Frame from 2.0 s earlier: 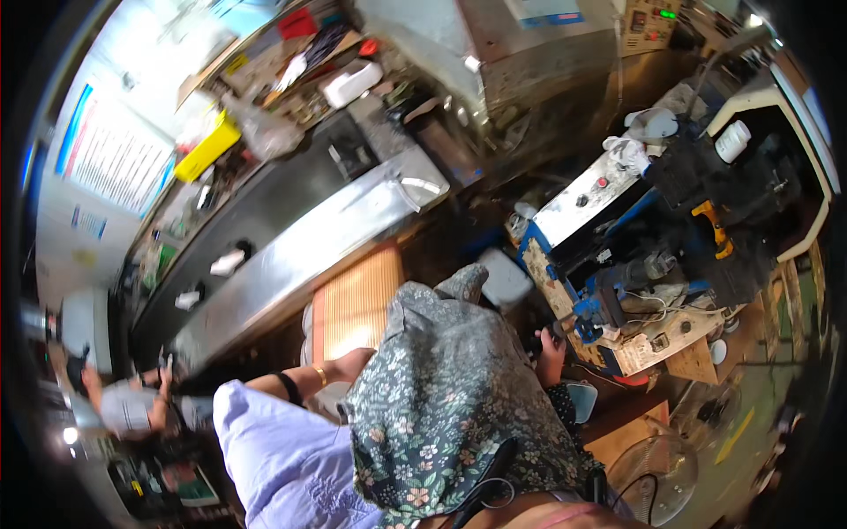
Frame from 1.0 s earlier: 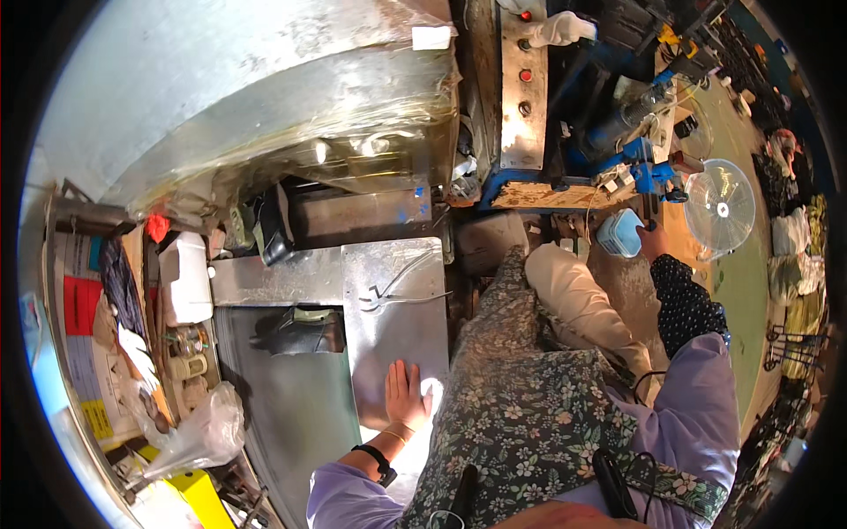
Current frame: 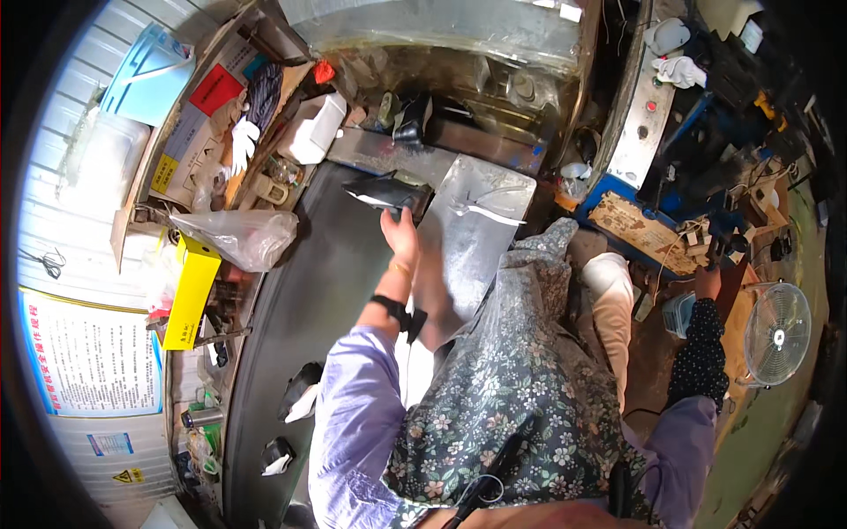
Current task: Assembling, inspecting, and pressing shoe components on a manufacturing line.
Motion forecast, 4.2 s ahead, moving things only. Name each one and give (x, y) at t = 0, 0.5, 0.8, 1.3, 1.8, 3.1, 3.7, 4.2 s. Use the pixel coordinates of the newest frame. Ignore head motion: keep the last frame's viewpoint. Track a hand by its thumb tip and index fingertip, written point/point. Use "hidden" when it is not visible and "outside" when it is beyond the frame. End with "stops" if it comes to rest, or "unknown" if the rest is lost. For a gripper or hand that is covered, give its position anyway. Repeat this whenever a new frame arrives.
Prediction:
black leather shoe with white insole: (390, 194) (395, 167) (394, 186) (396, 205) (378, 229) (589, 381) (542, 331) (545, 307)
left hand: (408, 208)/(392, 207) (383, 203)/(361, 164) (382, 208)/(371, 176) (374, 231)/(359, 203) (366, 229)/(369, 224) (585, 320)/(591, 300) (547, 283)/(540, 261) (509, 245)/(529, 236)
right hand: (700, 265)/(715, 263) (701, 268)/(712, 266) (702, 270)/(713, 270) (697, 270)/(708, 272) (695, 268)/(702, 264) (586, 339)/(601, 307) (556, 307)/(549, 325) (557, 306)/(556, 281)

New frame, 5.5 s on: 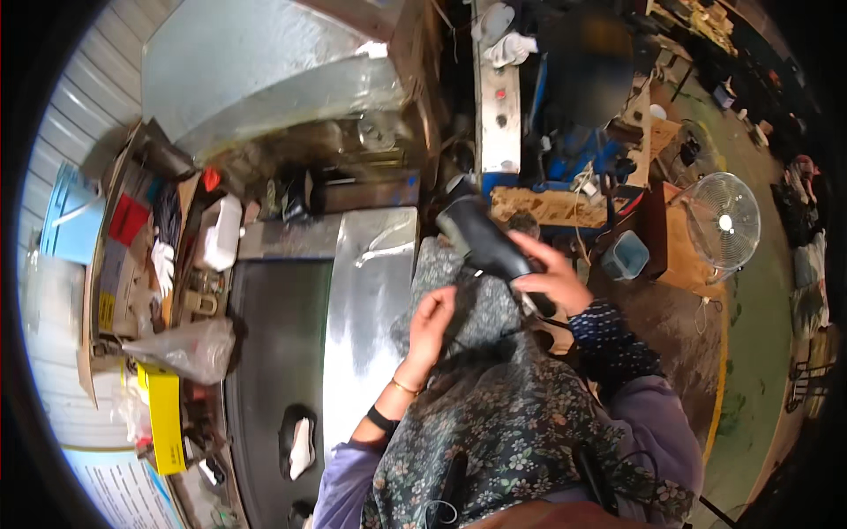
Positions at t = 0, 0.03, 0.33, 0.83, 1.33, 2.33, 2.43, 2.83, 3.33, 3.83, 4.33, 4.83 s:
black leather shoe with white insole: (490, 245) (502, 217) (633, 79) (632, 82) (613, 57) (622, 66) stops
black leather shoe with white insole: (298, 442) (298, 442) (298, 442) (298, 442) (298, 442) (286, 391) (291, 362) (456, 346) (462, 331) (448, 322) (447, 311) (431, 320)
left hand: (442, 304)/(446, 297) (457, 308)/(456, 301) (455, 319)/(453, 314) (452, 314)/(451, 313) (368, 334)/(369, 334) (300, 394)/(283, 401) (308, 370)/(294, 370) (397, 284)/(417, 269) (445, 297)/(425, 279) (437, 293)/(427, 281) (425, 276)/(431, 264) (434, 312)/(413, 308)
right hand: (515, 288)/(507, 238) (534, 270)/(528, 221) (630, 110)/(641, 81) (605, 110)/(615, 80) (610, 81)/(613, 60) (536, 245)/(533, 239) (470, 249)/(462, 240) (424, 313)/(416, 298) (460, 307)/(457, 302) (455, 304)/(464, 316) (469, 303)/(466, 298) (439, 295)/(443, 289)

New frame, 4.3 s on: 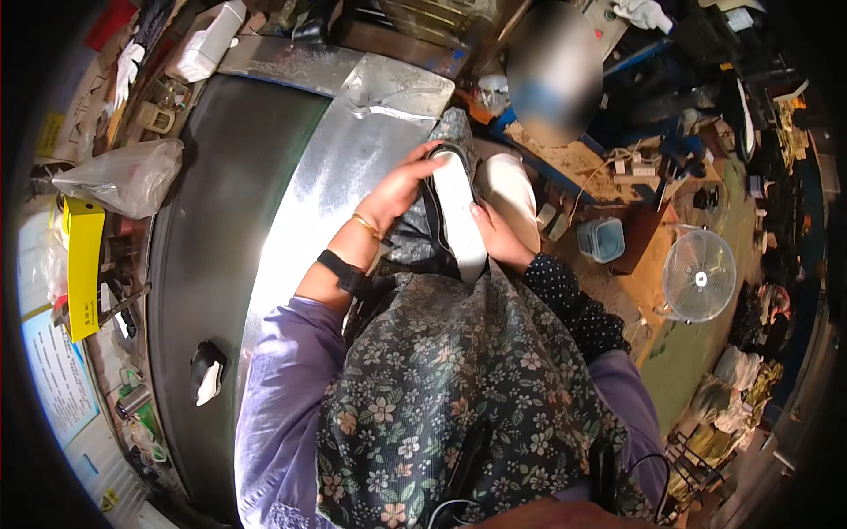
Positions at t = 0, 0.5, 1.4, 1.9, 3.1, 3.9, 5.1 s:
black leather shoe with white insole: (742, 130) (742, 130) (742, 130) (742, 130) (469, 254) (354, 23) (354, 23)
black leather shoe with white insole: (457, 212) (432, 213) (458, 212) (413, 186) (335, 180) (345, 163) (749, 135)
left hand: (441, 158)/(450, 147) (431, 202)/(403, 185) (452, 234)/(426, 205) (393, 204)/(384, 184) (455, 237)/(450, 197) (339, 151)/(343, 147) (416, 223)/(414, 209)
right hand: (473, 209)/(466, 200) (448, 187)/(447, 180) (472, 210)/(460, 208) (487, 190)/(475, 174) (483, 275)/(468, 237) (376, 178)/(381, 144) (697, 131)/(722, 121)

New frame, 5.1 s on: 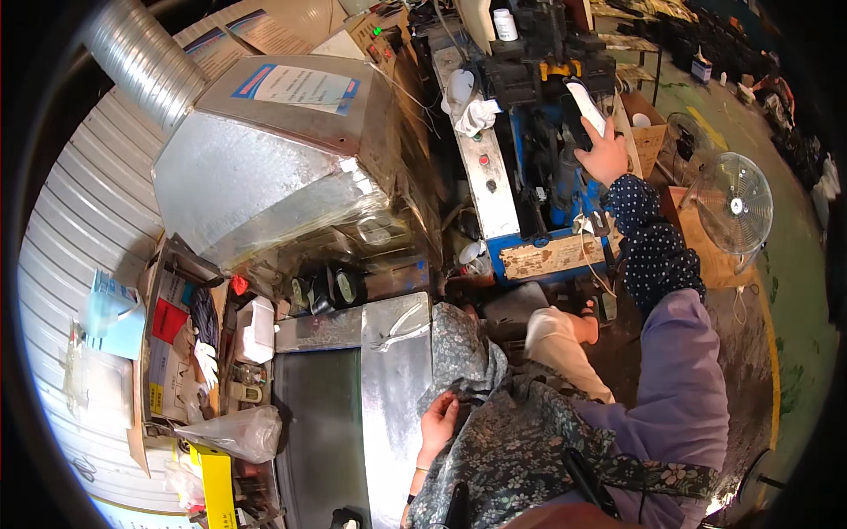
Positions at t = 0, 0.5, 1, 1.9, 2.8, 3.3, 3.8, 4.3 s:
black leather shoe with white insole: (588, 111) (576, 86) (568, 99) (545, 137) stops
black leather shoe with white insole: (347, 520) (347, 520) outside (365, 411) (439, 409) (441, 399) (437, 390) (454, 385)
left hand: (454, 403)/(451, 395) (405, 432)/(397, 427) (329, 498)/(333, 505) (421, 435)/(402, 412) (452, 386)/(421, 366) (437, 372)/(427, 357) (443, 366)/(433, 354) (439, 360)/(436, 347)
right hand: (580, 154)/(583, 119) (573, 104)/(585, 79) (554, 244)/(553, 227) (388, 343)/(383, 330) (434, 378)/(428, 366) (471, 359)/(469, 370) (456, 373)/(460, 364) (472, 374)/(472, 365)

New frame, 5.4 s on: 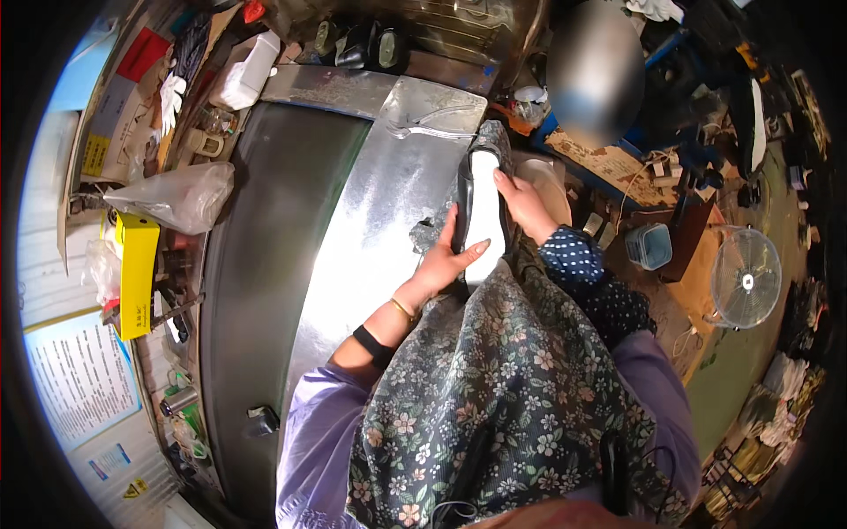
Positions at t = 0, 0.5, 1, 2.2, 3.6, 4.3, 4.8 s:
black leather shoe with white insole: (752, 126) (752, 126) (753, 111) (422, 60) (425, 50) stops
black leather shoe with white insole: (479, 216) (421, 179) (387, 181) (389, 172) (752, 109) (631, 135) (495, 219)
left hand: (488, 249)/(455, 210) (438, 215)/(390, 176) (434, 221)/(428, 206) (403, 178)/(366, 164) (455, 238)/(453, 223) (551, 154)/(526, 105) (497, 188)/(479, 152)
right hand: (500, 172)/(494, 190) (613, 128)/(609, 120) (730, 140)/(758, 126) (421, 88)/(435, 64) (723, 127)/(746, 109) (617, 198)/(641, 169) (484, 169)/(476, 151)

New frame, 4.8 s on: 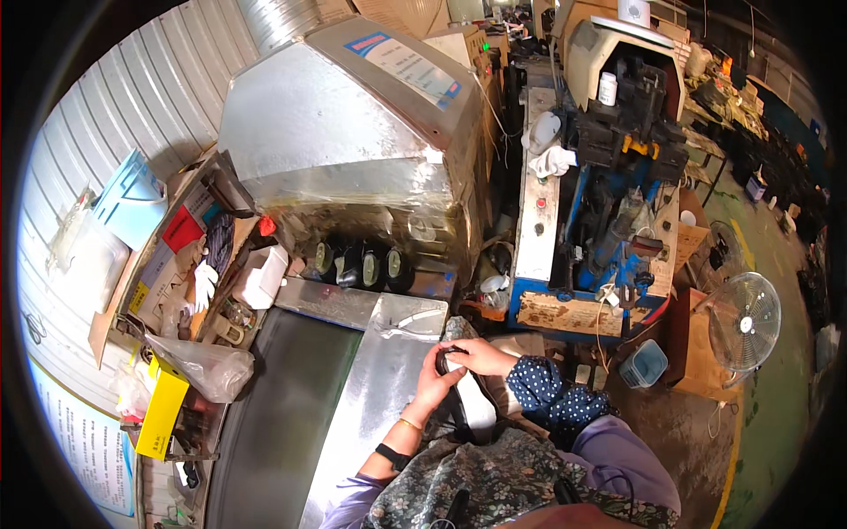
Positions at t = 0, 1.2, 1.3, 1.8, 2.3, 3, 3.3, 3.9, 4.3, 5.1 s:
black leather shoe with white insole: (467, 394) (463, 390) (466, 388) (447, 388) (460, 354) (655, 182) (653, 188) (645, 172) (636, 163) (644, 180)
black leather shoe with white insole: (267, 527) (267, 527) (267, 527) (267, 527) (267, 527) (267, 527) (267, 527) (267, 527) (267, 527) (248, 477)
left hand: (463, 370)/(445, 346) (471, 366)/(451, 341) (462, 357)/(451, 336) (437, 372)/(433, 373) (431, 347)/(445, 343) (455, 395)/(455, 391) (452, 394)/(453, 391) (408, 397)/(413, 398) (303, 499)/(294, 504) (285, 470)/(268, 498)
right hand: (449, 357)/(441, 345) (482, 371)/(480, 353) (479, 385)/(475, 374) (456, 383)/(468, 362) (479, 378)/(476, 341) (652, 218)/(658, 186) (634, 229)/(643, 198) (635, 199)/(643, 175) (625, 193)/(624, 172) (528, 346)/(524, 337)

